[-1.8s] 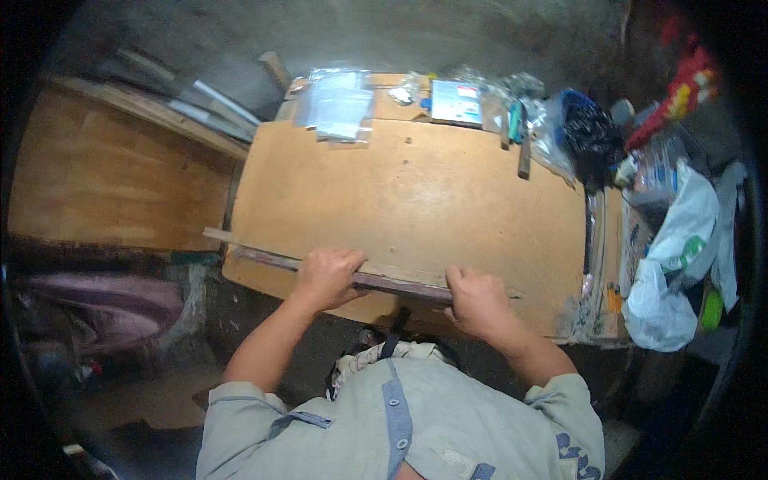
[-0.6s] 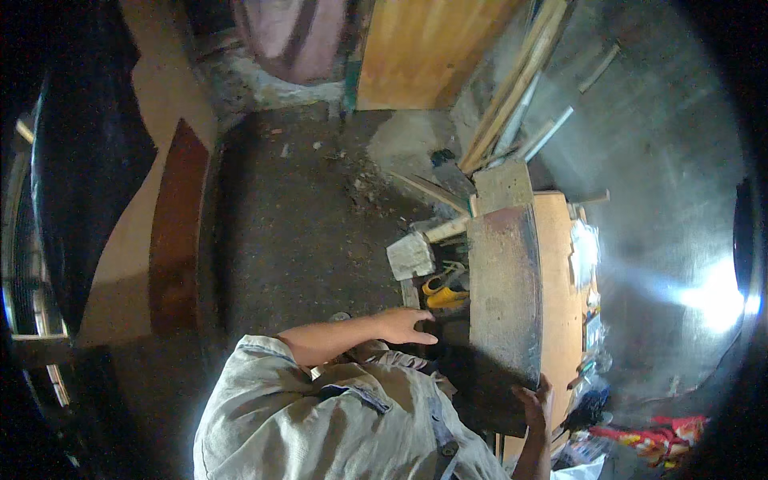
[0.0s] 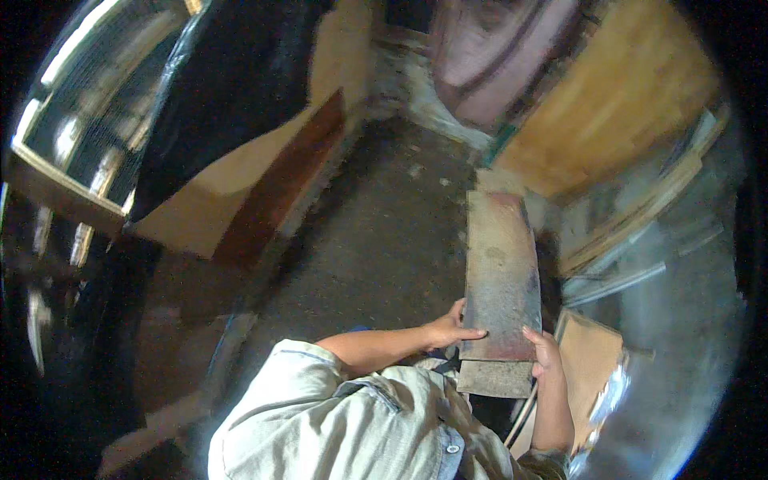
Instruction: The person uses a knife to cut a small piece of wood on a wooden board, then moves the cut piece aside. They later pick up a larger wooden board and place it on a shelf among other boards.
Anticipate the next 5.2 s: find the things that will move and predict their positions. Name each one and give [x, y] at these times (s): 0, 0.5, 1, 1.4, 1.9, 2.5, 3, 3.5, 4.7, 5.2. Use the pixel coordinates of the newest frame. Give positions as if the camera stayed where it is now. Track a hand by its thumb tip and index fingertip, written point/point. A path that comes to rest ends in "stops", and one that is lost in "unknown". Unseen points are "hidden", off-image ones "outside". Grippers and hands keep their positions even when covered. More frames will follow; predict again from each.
stacked weathered wooden boards: [500, 278] [485, 265] [463, 213] [443, 158] [412, 117] [409, 116] [414, 102] [418, 81] stops
left hand: [484, 332]/[469, 301] [475, 259]/[468, 259] [449, 207]/[458, 218] [432, 161]/[440, 170] [371, 121]/[382, 136] [309, 120]/[311, 139] [311, 123]/[307, 148] [312, 137]/[309, 163] [315, 144]/[311, 169] [320, 139]/[318, 162]
right hand: [525, 327]/[520, 324] [504, 267]/[494, 270] [487, 217]/[479, 225] [471, 167]/[462, 175] [435, 128]/[431, 128] [429, 120]/[424, 124] [431, 110]/[421, 110] [431, 89]/[421, 89] [434, 95]/[422, 101] [440, 92]/[430, 93]

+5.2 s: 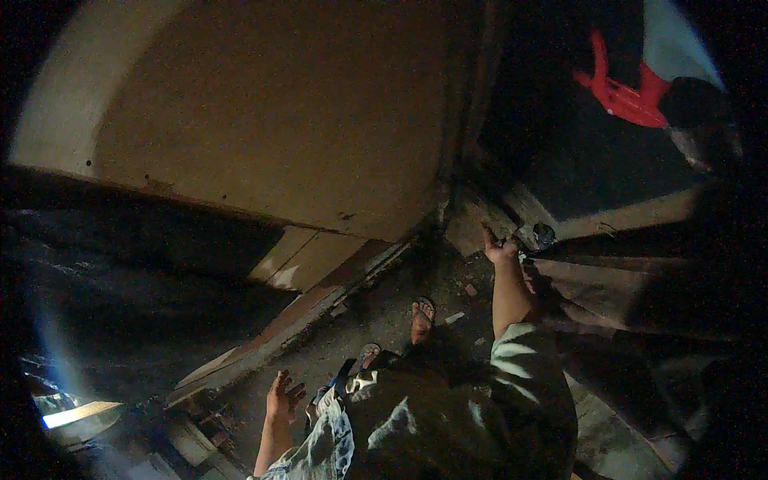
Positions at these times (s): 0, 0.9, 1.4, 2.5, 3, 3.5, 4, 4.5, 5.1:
wood and mesh door with black plastic and pale panels: [108, 294] [108, 294] [108, 294] [108, 294] [108, 294] [108, 294] [108, 294] [171, 330] [155, 363]
left hand: [279, 374]/[285, 372] [287, 377]/[291, 370] [270, 403]/[278, 396] [252, 424]/[257, 416] [201, 413]/[202, 405] [160, 381]/[157, 375] [161, 368]/[161, 367] [163, 371]/[163, 370] [175, 393]/[165, 386]
right hand: [511, 229]/[497, 222] [482, 295]/[481, 297] [412, 307]/[419, 304] [363, 316]/[368, 309] [363, 308]/[366, 306] [335, 344]/[339, 345] [338, 351]/[342, 354] [341, 374]/[347, 369] [332, 368]/[337, 360]

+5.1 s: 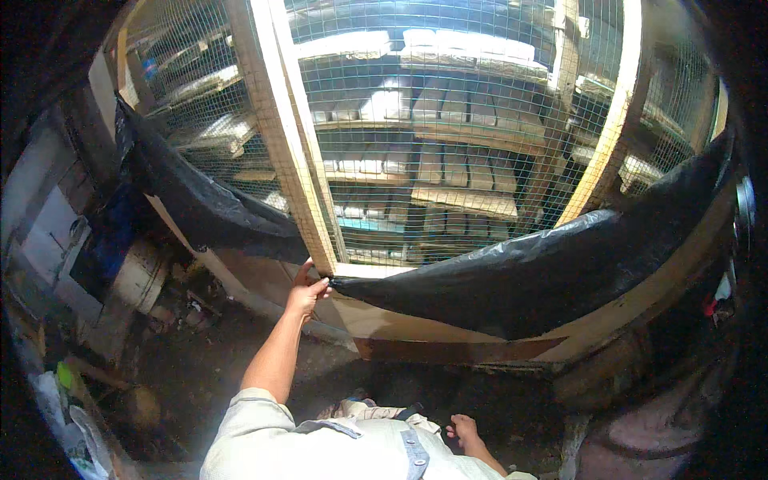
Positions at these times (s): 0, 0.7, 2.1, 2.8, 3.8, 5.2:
wood and mesh door with black plastic and pale panels: [540, 254] [542, 266] [548, 359] [584, 392] outside hidden
wood and mesh door with black plastic and brown panels: [194, 202] [194, 202] [194, 202] [194, 202] [275, 141] [267, 176]
left hand: [326, 279]/[312, 261] [335, 317]/[336, 287] [333, 363]/[360, 358] [330, 254]/[338, 243] [357, 177]/[328, 156] [280, 232]/[254, 209]
right hand: [451, 416]/[452, 415] [385, 353]/[402, 341] [371, 445]/[389, 450] outside [453, 470]/outside unknown

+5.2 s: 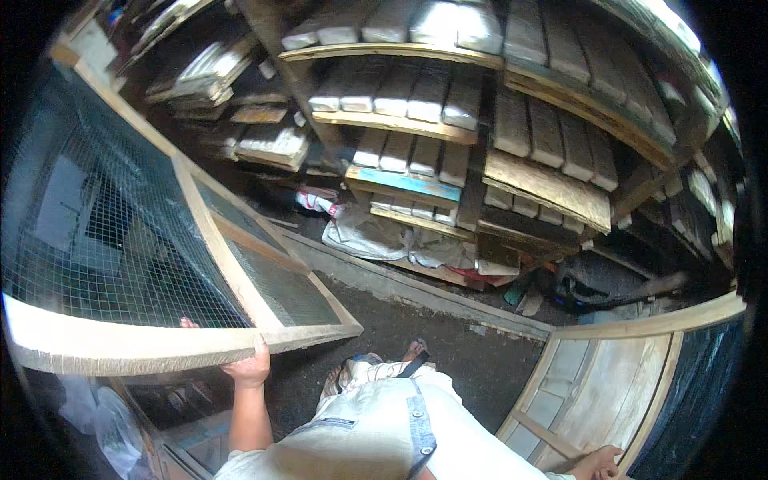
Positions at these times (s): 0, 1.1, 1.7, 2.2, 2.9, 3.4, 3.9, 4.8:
wood and mesh door with black plastic and pale panels: hidden hidden hidden hidden hidden outside [624, 472] [622, 460]
wood and mesh door with black plastic and brown panels: [186, 204] [165, 266] [156, 263] [153, 264] [149, 264] [121, 236] stops
left hand: [252, 334]/[190, 328] [165, 399]/[149, 401] [146, 386]/[147, 405] [150, 378]/[154, 397] [166, 367]/[177, 375] [252, 309]/[255, 317] [314, 296]/[312, 298] [318, 288]/[309, 279]

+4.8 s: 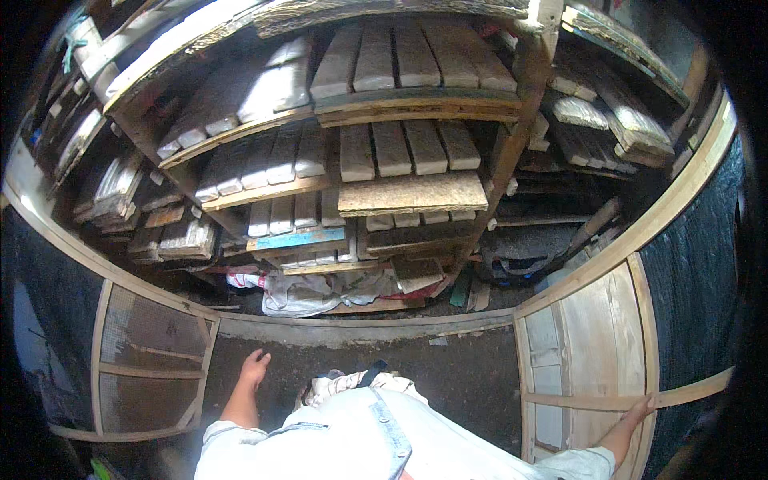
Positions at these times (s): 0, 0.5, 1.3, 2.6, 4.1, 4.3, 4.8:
wood and mesh door with black plastic and pale panels: [646, 394] [634, 405] stops
left hand: [269, 355]/[261, 350] [265, 246]/[250, 219] [197, 144]/[196, 135] [201, 148]/[197, 136] stops
right hand: [653, 389]/[654, 405] [577, 368]/[587, 365] [266, 194]/[252, 158] [241, 139]/[233, 128] [304, 80]/[313, 74] [306, 78]/[312, 75] [300, 65]/[304, 62]

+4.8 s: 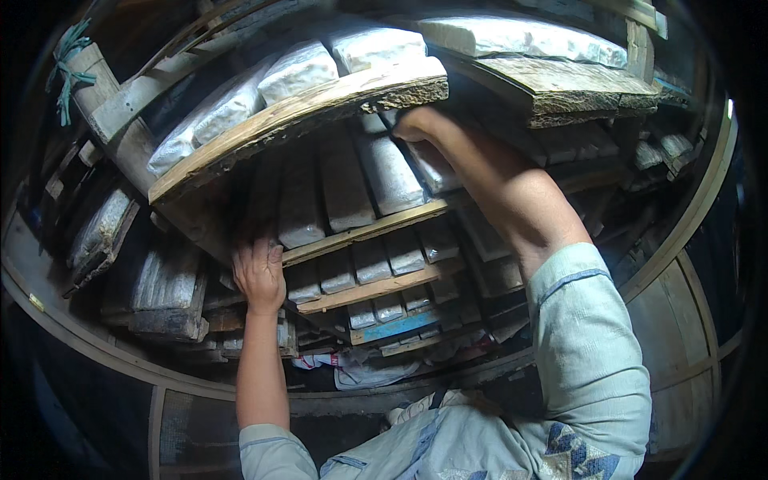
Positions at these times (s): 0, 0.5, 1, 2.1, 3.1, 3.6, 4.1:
right hand: [388, 127]/[384, 122] [385, 123]/[380, 112] [343, 138]/[335, 124] [312, 180]/[319, 173] [358, 222]/[359, 216] [448, 230]/[437, 188] [450, 188]/[445, 164]

